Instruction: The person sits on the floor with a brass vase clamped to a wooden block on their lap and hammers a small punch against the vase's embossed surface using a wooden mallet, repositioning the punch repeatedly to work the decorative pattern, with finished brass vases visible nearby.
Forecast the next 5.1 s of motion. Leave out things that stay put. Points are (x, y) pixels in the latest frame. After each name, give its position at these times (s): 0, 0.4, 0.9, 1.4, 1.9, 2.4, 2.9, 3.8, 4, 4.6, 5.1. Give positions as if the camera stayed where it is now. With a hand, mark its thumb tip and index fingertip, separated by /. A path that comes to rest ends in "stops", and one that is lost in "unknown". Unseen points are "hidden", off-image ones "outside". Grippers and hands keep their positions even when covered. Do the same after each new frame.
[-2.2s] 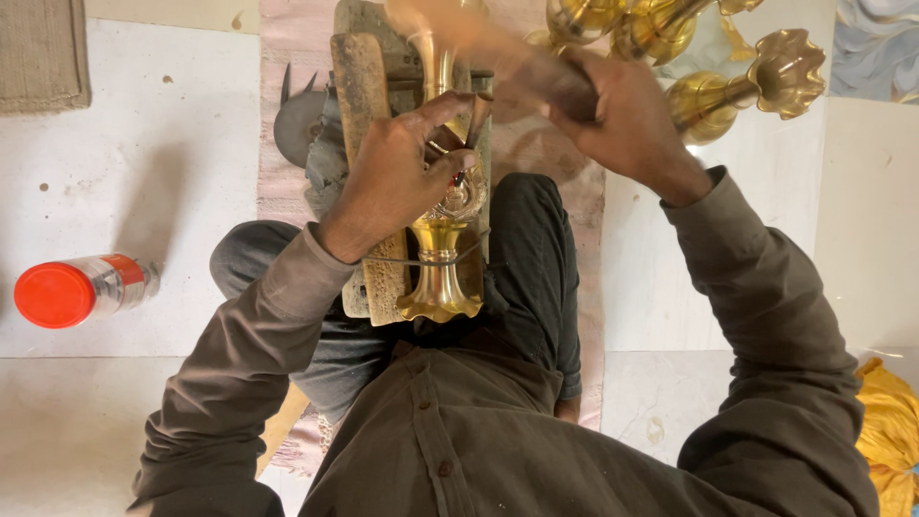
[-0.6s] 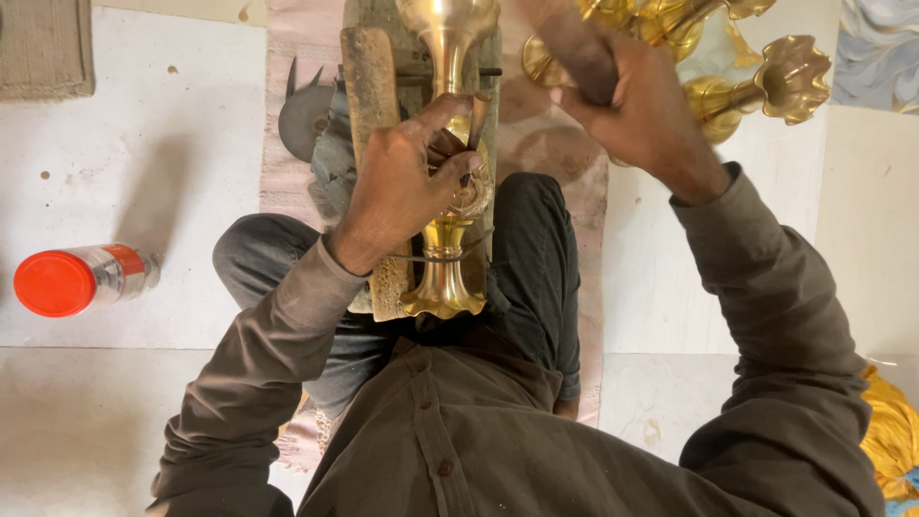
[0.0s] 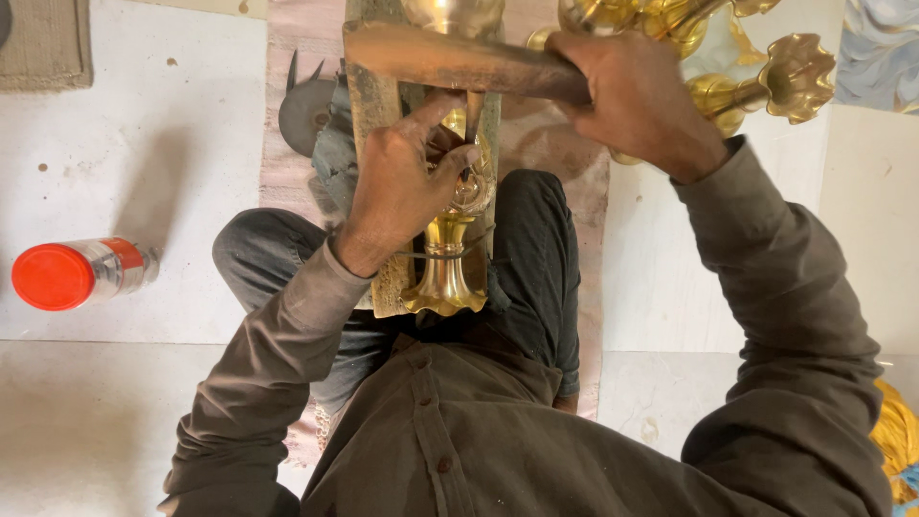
wooden mallet stick: (481, 68) (513, 29) (473, 49) (475, 70) (475, 69) (465, 72) (520, 15) (461, 77) (457, 77) (508, 91) (497, 125)
small metal punch: (472, 122) (469, 120) (464, 122) (463, 123) (458, 124) (456, 123) (454, 122) (447, 131) (445, 131) (350, 128) (432, 159)
left hand: (475, 151)/(470, 98) (473, 150)/(466, 97) (467, 151)/(461, 103) (463, 149)/(460, 99) (463, 153)/(452, 102) (461, 152)/(451, 101) (460, 151)/(447, 97) (452, 155)/(439, 108) (454, 154)/(436, 109) (378, 139)/(345, 98) (445, 173)/(411, 129)
right hand: (540, 90)/(547, 58) (551, 89)/(557, 51) (543, 83)/(547, 53) (537, 84)/(543, 54) (552, 79)/(549, 49) (537, 80)/(538, 54) (556, 66)/(548, 43) (545, 76)/(533, 44) (550, 76)/(533, 50) (548, 153)/(568, 113) (546, 172)/(535, 98)

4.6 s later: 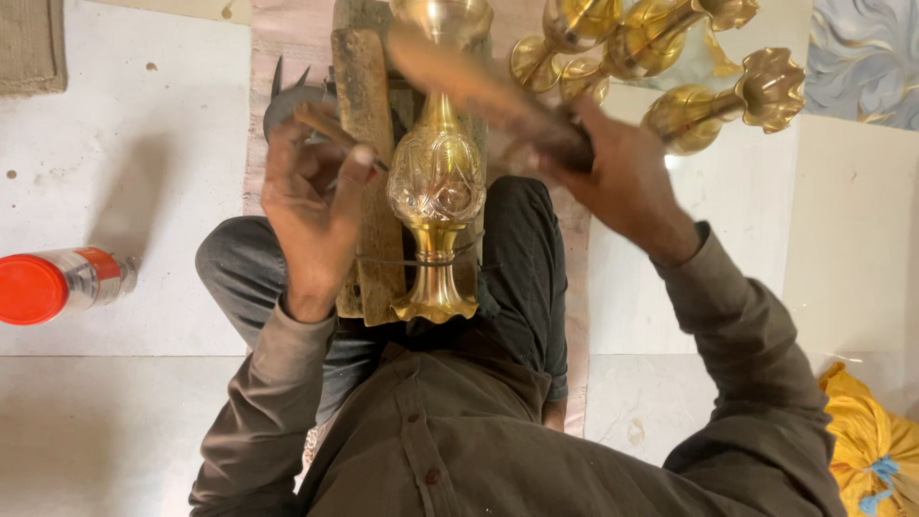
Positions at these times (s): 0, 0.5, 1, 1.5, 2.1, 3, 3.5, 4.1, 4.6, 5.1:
wooden mallet stick: (495, 99) (485, 133) (440, 50) (442, 83) (435, 81) (471, 109) (481, 111) (411, 119) (426, 128) (411, 125)
small metal punch: (339, 135) (421, 166) (416, 164) (417, 163) (416, 168) (417, 176) (420, 179) (413, 179) stops
left hand: (367, 147)/(334, 105) (434, 180)/(400, 137) (432, 174)/(398, 132) (433, 179)/(399, 143) (433, 181)/(397, 142) (430, 183)/(394, 145) (433, 189)/(398, 156) (431, 186)/(399, 164) stops
right hand: (536, 160)/(554, 122) (533, 179)/(523, 106) (532, 84)/(485, 14) (535, 91)/(470, 58) (544, 92)/(467, 63) (538, 97)/(459, 72) (533, 107)/(469, 96) (524, 114)/(451, 95) (525, 129)/(461, 104) (507, 132)/(447, 107)

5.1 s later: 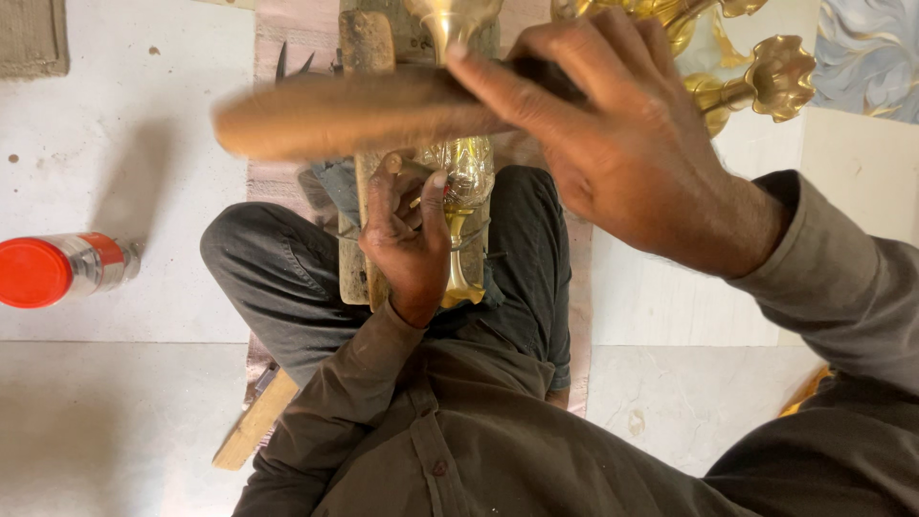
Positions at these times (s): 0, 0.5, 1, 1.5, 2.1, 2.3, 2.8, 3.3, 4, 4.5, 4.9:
wooden mallet stick: (424, 106) (447, 116) (449, 136) (491, 131) (549, 210) (526, 228) (539, 212) (638, 168) (651, 119) (566, 167) (638, 89)
small metal punch: (421, 171) hidden hidden hidden (466, 107) (513, 131) (516, 138) (513, 135) (507, 125) (500, 121) (497, 121)
left hand: (436, 179)/(406, 153) (436, 179)/(412, 158) (438, 183)/(418, 164) (413, 177)/(386, 153) (466, 139)/(472, 79) (501, 157)/(527, 96) (496, 163)/(526, 115) (497, 160)/(511, 112) (497, 150)/(517, 108) (489, 145)/(510, 98) (491, 146)/(507, 97)
right hand: (520, 114)/(461, 88) (532, 117)/(471, 86) (519, 134)/(463, 108) (567, 144)/(526, 102) (537, 261)/(556, 218) (528, 276)/(545, 238) (563, 262)/(572, 213) (619, 198)/(643, 139) (621, 184)/(643, 122) (603, 200)/(605, 142) (620, 154)/(635, 91)

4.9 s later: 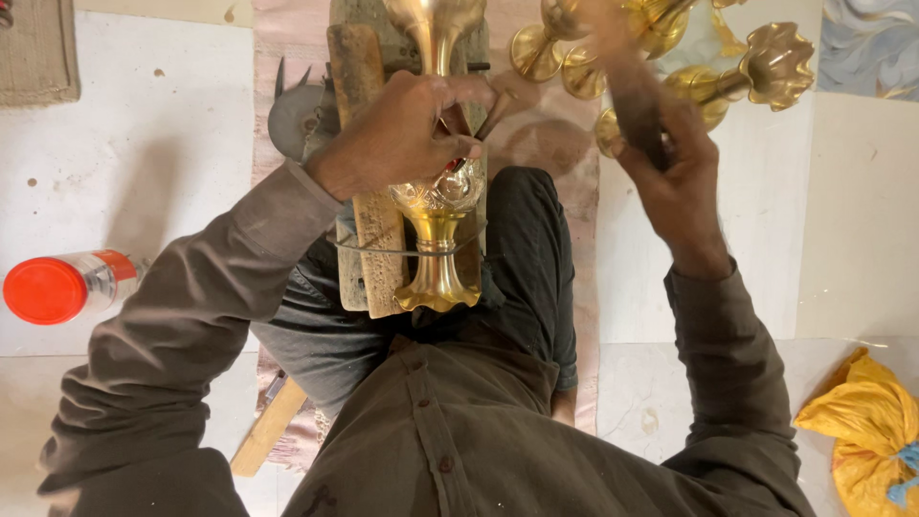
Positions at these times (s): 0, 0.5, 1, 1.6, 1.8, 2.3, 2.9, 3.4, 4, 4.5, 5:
wooden mallet stick: (629, 83) (638, 76) (658, 66) (550, 88) (597, 82) (554, 90) (556, 133) (540, 243) (619, 251) (620, 249) (576, 234)
small metal punch: (488, 124) (480, 118) (471, 117) (464, 123) (460, 123) (457, 132) (454, 120) (524, 186) (525, 197) (524, 195) (522, 188)
left hand: (483, 148)/(497, 99) (477, 149)/(486, 105) (466, 148)/(477, 102) (462, 154)/(468, 101) (460, 154)/(458, 104) (452, 161)/(457, 110) (455, 151)/(465, 97) (499, 194)/(536, 175) stops
right hand: (614, 150)/(626, 85) (621, 141)/(637, 62) (627, 130)/(636, 85) (618, 125)/(620, 55) (618, 124)/(612, 56) (610, 123)/(606, 40) (605, 186)/(601, 133) (523, 293)/(546, 241) (568, 282)/(609, 243) (573, 283)/(620, 247) (563, 279)/(597, 242)

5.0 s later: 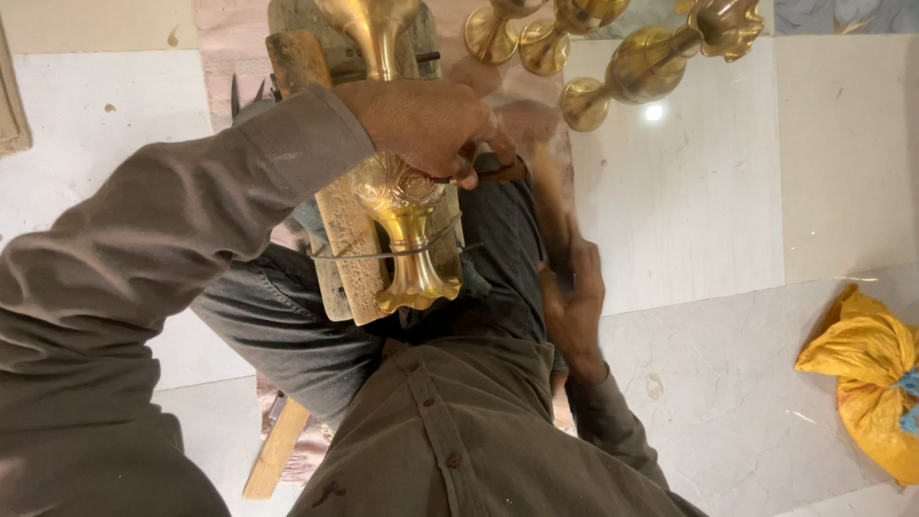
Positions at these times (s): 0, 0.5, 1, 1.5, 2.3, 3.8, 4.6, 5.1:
wooden mallet stick: (553, 213) (520, 227) (558, 197) (565, 183) (503, 206) (440, 316) (431, 309) (511, 185)
small metal punch: (492, 174) (492, 166) (490, 158) (490, 152) (426, 41) (368, 237) (351, 218) (339, 104)
left hand: (471, 188)/(509, 156) (468, 177)/(505, 146) (468, 173)/(501, 129) (467, 169)/(492, 131) (417, 79)/(432, 23) (391, 230)/(360, 209) (379, 224)/(354, 205) (364, 133)/(347, 100)
right hand: (546, 259)/(574, 218) (526, 268)/(536, 216) (557, 246)/(571, 211) (567, 239)/(588, 187) (517, 266)/(525, 210) (472, 302)/(465, 283) (464, 296)/(459, 276) (505, 241)/(508, 205)

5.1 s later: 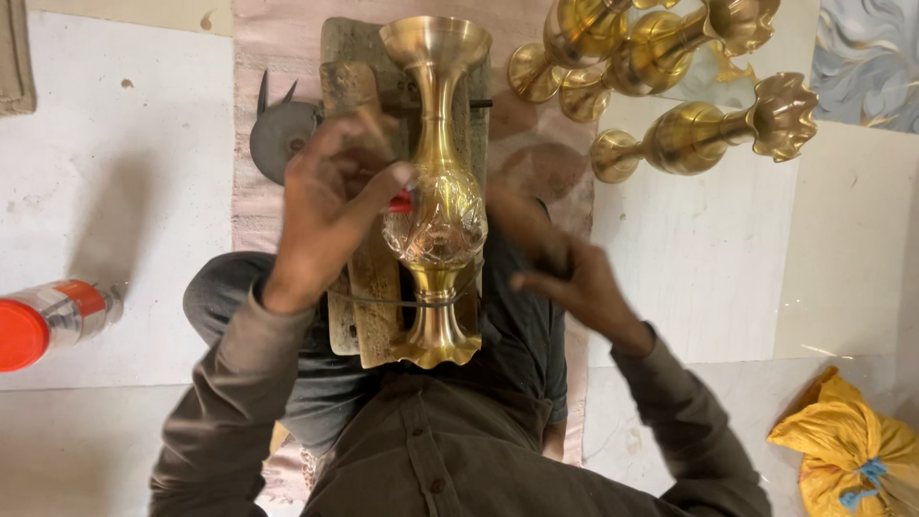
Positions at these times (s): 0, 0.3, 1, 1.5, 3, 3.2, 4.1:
wooden mallet stick: (534, 234) (532, 184) (579, 56) (527, 39) (558, 37) (558, 34) (576, 55)
small metal punch: (382, 141) (439, 123) (442, 109) (445, 107) (447, 117) (449, 119) (454, 127)
left hand: (402, 173)/(390, 137) (442, 153)/(439, 93) (455, 138)/(456, 72) (462, 135)/(456, 61) (470, 149)/(477, 70) (469, 148)/(472, 65) (474, 153)/(492, 80)
right hand: (519, 291)/(527, 252) (574, 236)/(569, 163) (628, 128)/(612, 55) (575, 89)/(541, 16) (567, 89)/(555, 10) (570, 95)/(564, 17) (571, 112)/(568, 40)

